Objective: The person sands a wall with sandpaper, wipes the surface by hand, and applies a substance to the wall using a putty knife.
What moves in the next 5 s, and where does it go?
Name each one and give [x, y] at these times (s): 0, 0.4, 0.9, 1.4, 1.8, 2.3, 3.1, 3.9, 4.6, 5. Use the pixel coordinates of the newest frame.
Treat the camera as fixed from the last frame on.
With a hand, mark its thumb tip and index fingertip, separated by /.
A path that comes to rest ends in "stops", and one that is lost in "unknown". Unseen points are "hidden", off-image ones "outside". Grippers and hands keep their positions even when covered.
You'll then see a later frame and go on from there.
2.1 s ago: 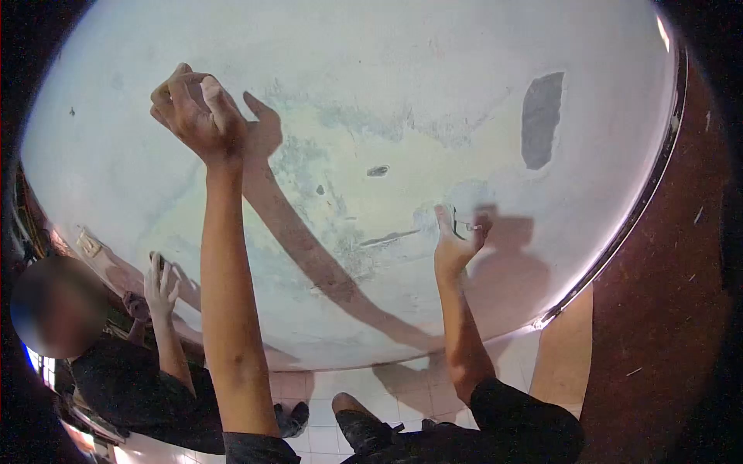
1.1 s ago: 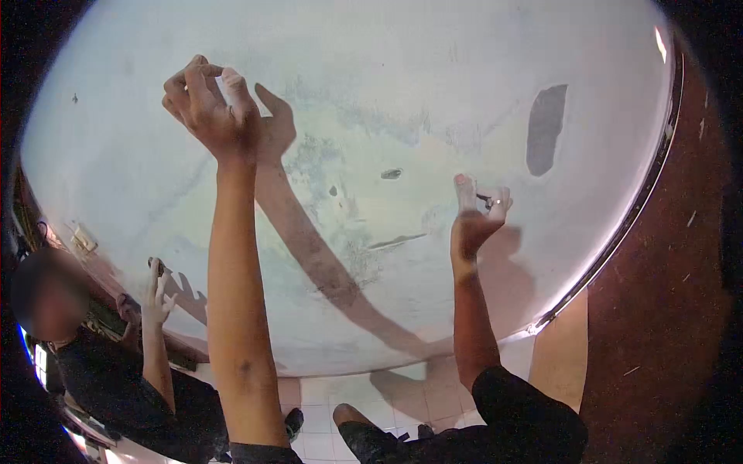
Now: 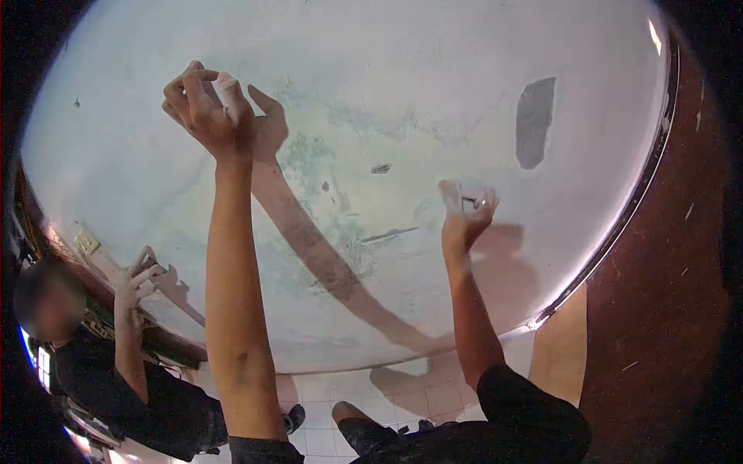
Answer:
folded piece of sandpaper: [467, 200] [465, 194] [476, 171] [478, 325] [471, 383] [461, 431] [413, 438] [453, 453] [454, 428] [499, 420]
left hand: [226, 75]/[218, 70] [224, 74]/[216, 72] [223, 75]/[214, 72] [220, 75]/[205, 65] [447, 247]/[441, 215] [343, 420]/[346, 424] [335, 463]/outside outside outside outside
right hand: [442, 185]/[461, 198] [442, 179]/[462, 191] [449, 153]/[472, 174] [480, 399]/[491, 396] [522, 433]/[528, 437] [452, 432]/[465, 427] [402, 442]/[413, 437] [446, 451]/[455, 446] [448, 437]/[450, 431] [496, 425]/[497, 414]

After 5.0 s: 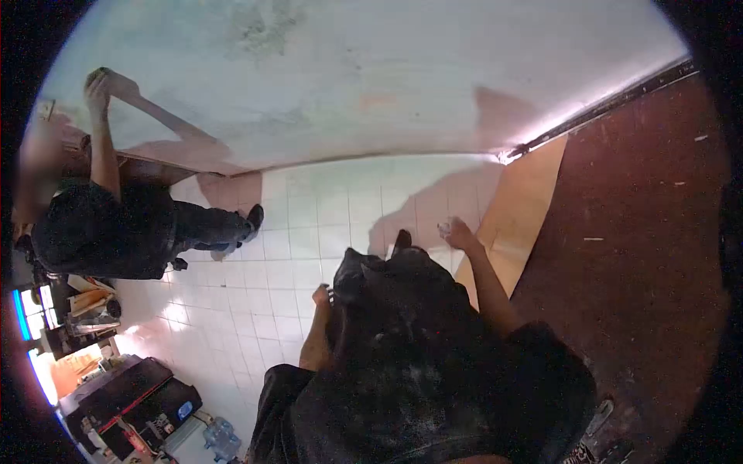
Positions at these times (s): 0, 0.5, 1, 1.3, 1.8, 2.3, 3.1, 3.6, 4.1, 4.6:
folded piece of sandpaper: [445, 230] [462, 221] [479, 234] [486, 217] [472, 68] outside outside outside outside outside
left hand: [333, 288]/[326, 284] [338, 276]/[332, 274] [332, 252]/[329, 247] [314, 211]/[317, 214] [226, 67]/[220, 70] [176, 25]/[172, 32] [186, 20]/[181, 29] [189, 18]/[185, 26] [187, 20]/[183, 28] [187, 25]/[187, 34]
right hand: [440, 234]/[443, 222] [456, 223]/[460, 221] [472, 233]/[475, 232] [479, 216]/[481, 213] [464, 62]/[466, 65] outside outside outside outside outside

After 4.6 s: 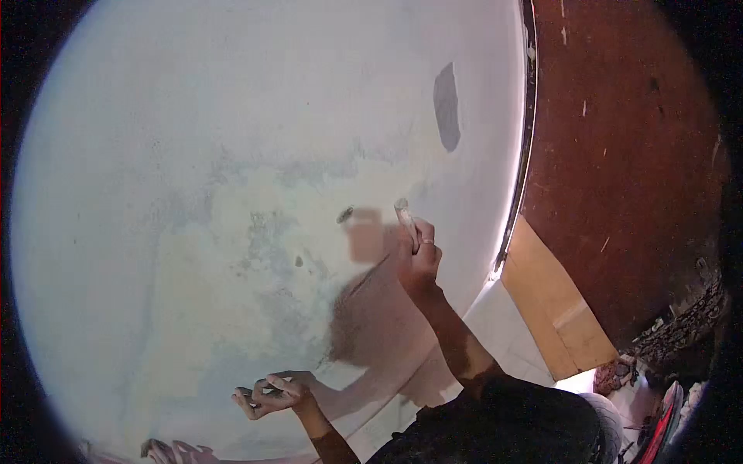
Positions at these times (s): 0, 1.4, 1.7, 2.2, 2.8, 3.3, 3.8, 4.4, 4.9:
folded piece of sandpaper: [406, 220] [583, 306] [561, 283] [534, 295] [454, 147] [427, 151] [424, 151] [409, 176] [429, 155]
left hand: [265, 375]/[264, 382] [490, 300]/[497, 284] [462, 238]/[458, 226] [195, 38]/[144, 37] [223, 50]/[164, 51] [212, 69]/[161, 60] [229, 63]/[176, 46] [255, 47]/[198, 37] [258, 49]/[200, 30]
right hand: [407, 224]/[414, 217] [582, 314]/[577, 300] [564, 290]/[560, 280] [536, 299]/[530, 293] [458, 157]/[454, 141] [405, 174]/[419, 153] [399, 176]/[412, 148] [388, 180]/[394, 169] [410, 174]/[404, 164]

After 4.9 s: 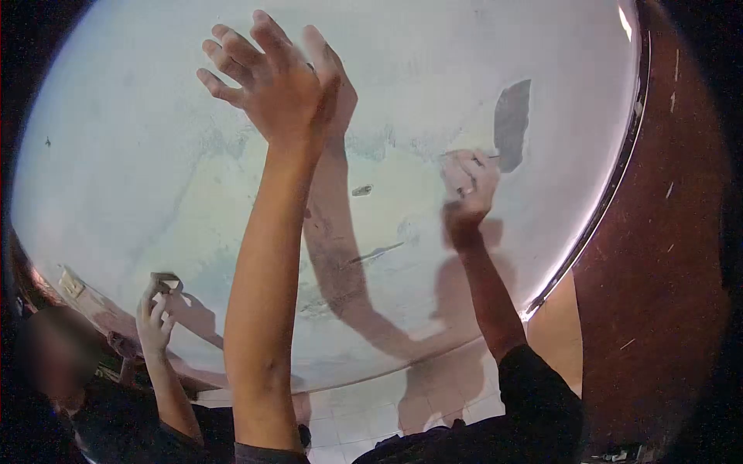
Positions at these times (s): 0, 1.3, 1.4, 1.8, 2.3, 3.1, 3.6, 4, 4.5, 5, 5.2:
folded piece of sandpaper: [467, 169] [460, 189] [458, 190] [457, 184] [456, 178] [465, 172] [450, 181] [458, 171] [472, 160] [452, 173] [452, 174]
right hand: [443, 180]/[440, 169] [448, 181]/[456, 168] [447, 180]/[455, 167] [444, 177]/[448, 174] [448, 177]/[455, 163] [455, 169]/[453, 165] [448, 173]/[447, 166] [449, 167]/[447, 162] [457, 155]/[464, 151] [444, 166]/[449, 156] [441, 184]/[447, 158]

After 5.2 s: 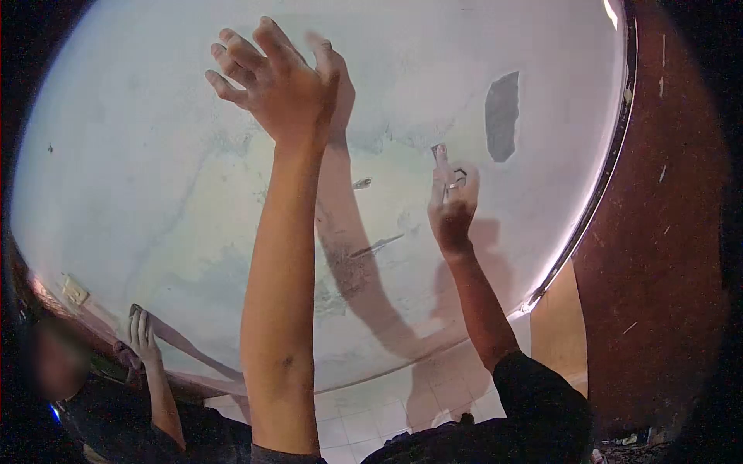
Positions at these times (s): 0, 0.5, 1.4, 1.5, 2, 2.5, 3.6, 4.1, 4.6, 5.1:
folded piece of sandpaper: [446, 166] [437, 186] [423, 178] [427, 170] [432, 158] [419, 179] [419, 173] [493, 242] [548, 379] [529, 367]
left hand: [309, 41]/[266, 27] [313, 38]/[270, 25] [309, 43]/[267, 27] [309, 44]/[268, 28] [308, 45]/[269, 28] [307, 44]/[270, 29] [305, 42]/[267, 25] [304, 44]/[270, 26] [475, 229]/[465, 191] outside
right hand: [436, 176]/[441, 151] [433, 193]/[440, 169] [418, 199]/[432, 161] [424, 196]/[437, 154] [428, 190]/[438, 142] [418, 201]/[430, 156] [422, 199]/[432, 150] [498, 256]/[499, 231] [546, 383]/[545, 370] [528, 369]/[527, 360]

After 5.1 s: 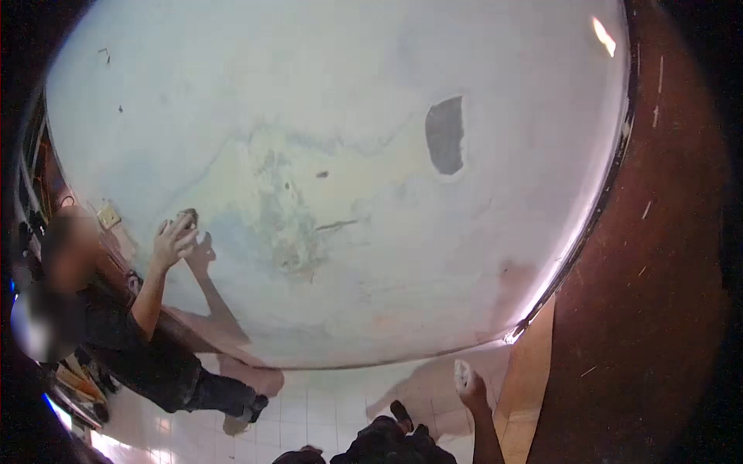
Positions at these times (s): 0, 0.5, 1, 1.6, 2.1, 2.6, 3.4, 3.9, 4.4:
folded piece of sandpaper: [462, 374] [424, 399] [393, 426] [352, 455] [481, 460] [437, 410] [455, 336] [459, 314] [449, 324]
left hand: [323, 437]/[321, 436] [372, 405]/[376, 402] [354, 435]/[358, 432] [353, 452]/[354, 453] [473, 463]/[465, 459] [430, 406]/[429, 403] [452, 338]/[446, 335] [454, 309]/[451, 312] [507, 214]/[494, 212]
right hand: [461, 375]/[463, 367] [426, 406]/[427, 397] [355, 457]/[359, 443] [352, 460]/[357, 449] [474, 458]/[481, 458] [444, 411]/[452, 403] [449, 333]/[454, 321] [466, 325]/[456, 301] [448, 324]/[438, 312]

